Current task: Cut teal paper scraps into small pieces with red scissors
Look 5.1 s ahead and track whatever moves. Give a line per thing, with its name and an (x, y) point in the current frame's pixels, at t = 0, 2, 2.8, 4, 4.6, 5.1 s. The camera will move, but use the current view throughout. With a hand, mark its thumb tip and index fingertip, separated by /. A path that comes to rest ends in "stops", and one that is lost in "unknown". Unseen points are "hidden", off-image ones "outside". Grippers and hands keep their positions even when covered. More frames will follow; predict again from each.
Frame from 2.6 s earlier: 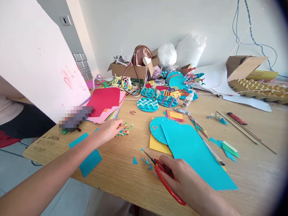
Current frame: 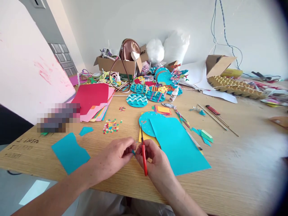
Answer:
red-handled scissors: (144, 155) (161, 143) (154, 146) (150, 170) stops
small triangular teal paper scrap: (133, 152) (146, 143) (140, 144) (137, 145) (136, 146) (137, 147)
left hand: (129, 153)/(132, 155) (133, 155)/(135, 159) (140, 145)/(140, 152) (136, 146)/(137, 153) (133, 143)/(135, 149) (134, 146)/(136, 152)
right hand: (139, 156)/(139, 153) (148, 144)/(154, 142) (140, 146)/(147, 146) (141, 164)/(150, 170) (141, 165)/(151, 171) (140, 166)/(149, 171)

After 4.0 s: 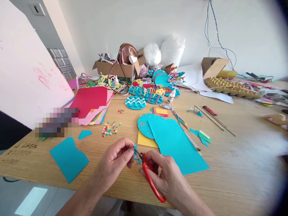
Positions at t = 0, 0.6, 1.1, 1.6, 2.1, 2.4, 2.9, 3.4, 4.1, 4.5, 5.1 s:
small triangular teal paper scrap: (135, 148) (134, 149) (135, 150) (136, 152) (133, 151) (132, 151) (131, 151) (130, 150) (133, 152) (132, 152) (130, 151)
left hand: (134, 148)/(135, 155) (131, 145)/(133, 151) (133, 149)/(134, 155) (134, 151)/(135, 159) (132, 150)/(133, 156) (130, 148)/(132, 155) (130, 148)/(131, 153) (130, 147)/(130, 149) (132, 152)/(134, 160) (131, 152)/(133, 160) (128, 151)/(129, 158)
right hand: (140, 167)/(149, 173) (140, 167)/(149, 174) (138, 168)/(148, 173) (140, 168)/(148, 174) (140, 170)/(151, 176) (140, 170)/(150, 177) (140, 170)/(149, 177) (139, 169)/(150, 177) (139, 170)/(147, 176) (140, 171)/(148, 179) (139, 172)/(151, 179)

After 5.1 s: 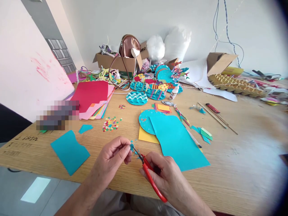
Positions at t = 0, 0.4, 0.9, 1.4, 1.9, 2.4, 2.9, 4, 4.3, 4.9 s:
red-handled scissors: (150, 172) (150, 172) (150, 174) (150, 175) (150, 175) (150, 176) (150, 176) (149, 180) (149, 180) (154, 174)
small triangular teal paper scrap: (132, 146) (131, 146) (133, 149) (131, 149) (132, 151) (132, 151) (131, 151) (130, 155) (130, 156) (121, 148)
left hand: (130, 146)/(131, 153) (131, 146)/(132, 153) (133, 150)/(134, 159) (131, 150)/(132, 158) (131, 152)/(131, 161) (129, 151)/(130, 159) (129, 149)/(130, 158) (128, 153)/(126, 161) (127, 154)/(126, 162) (120, 145)/(117, 152)
right hand: (140, 167)/(152, 174) (140, 167)/(150, 175) (141, 170)/(150, 176) (141, 170)/(151, 177) (141, 171)/(151, 177) (141, 171)/(152, 178) (141, 172)/(153, 179) (141, 177)/(152, 181) (142, 175)/(152, 181) (147, 168)/(156, 177)

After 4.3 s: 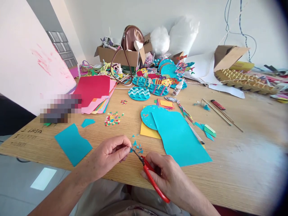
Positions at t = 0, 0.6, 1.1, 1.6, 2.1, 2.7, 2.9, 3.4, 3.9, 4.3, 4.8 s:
red-handled scissors: (150, 173) (156, 168) (166, 154) (178, 144) (171, 172) (172, 172) (173, 172) (173, 171) (176, 170) stops
small triangular teal paper scrap: (131, 149) (123, 142) (112, 117) hidden hidden hidden hidden hidden hidden hidden hidden
left hand: (129, 148)/(127, 155) (122, 139)/(119, 146) (109, 118)/(109, 122) (125, 140)/(129, 138) (132, 137)/(134, 137) (134, 132)/(135, 136) (137, 131)/(137, 135) (136, 132)/(136, 138) (140, 144)/(139, 148) (135, 142)/(135, 147) (129, 148)/(131, 148)
right hand: (143, 169)/(154, 174) (148, 161)/(157, 170) (157, 147)/(162, 157) (168, 140)/(171, 148) (170, 169)/(170, 173) (170, 170)/(171, 176) (171, 169)/(172, 175) (173, 170)/(173, 174) (174, 167)/(175, 173) (175, 167)/(173, 170) (174, 166)/(173, 169)

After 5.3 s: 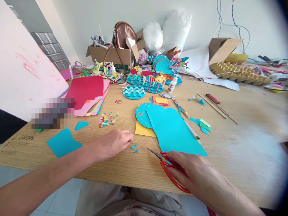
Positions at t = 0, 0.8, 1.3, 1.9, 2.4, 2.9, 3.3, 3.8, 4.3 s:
red-handled scissors: (169, 167) (170, 168) (170, 168) (172, 167) (172, 168) (170, 167) (169, 167) (168, 165) (165, 161)
bunch of tiny teal paper clippings: (133, 147) (137, 148) (138, 147) (140, 149) (134, 146) (135, 147) (134, 146) (136, 151) (131, 136)
left hand: (129, 141)/(128, 146) (135, 148)/(135, 147) (135, 141)/(134, 148) (138, 148)/(137, 152) (131, 143)/(131, 148) (129, 147)/(131, 153) (130, 142)/(131, 147) (132, 149)/(132, 156) (127, 136)/(128, 142)
right hand: (167, 164)/(166, 166) (168, 165)/(168, 169) (169, 164)/(169, 170) (171, 165)/(170, 169) (170, 166)/(171, 171) (168, 165)/(169, 169) (168, 164)/(169, 170) (165, 162)/(167, 168) (162, 158)/(163, 162)

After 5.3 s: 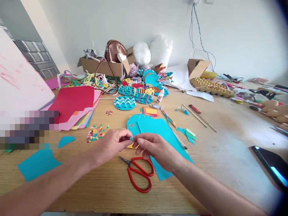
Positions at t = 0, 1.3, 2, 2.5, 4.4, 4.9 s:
bunch of tiny teal paper clippings: (132, 139) (155, 117) (183, 109) (180, 111) stops
left hand: (130, 141)/(131, 145) (155, 122)/(152, 118) unknown
right hand: (136, 137)/(133, 144) (155, 114)/(156, 121) (182, 107)/(183, 106) (181, 103)/(181, 99) (136, 171)/(135, 178) unknown

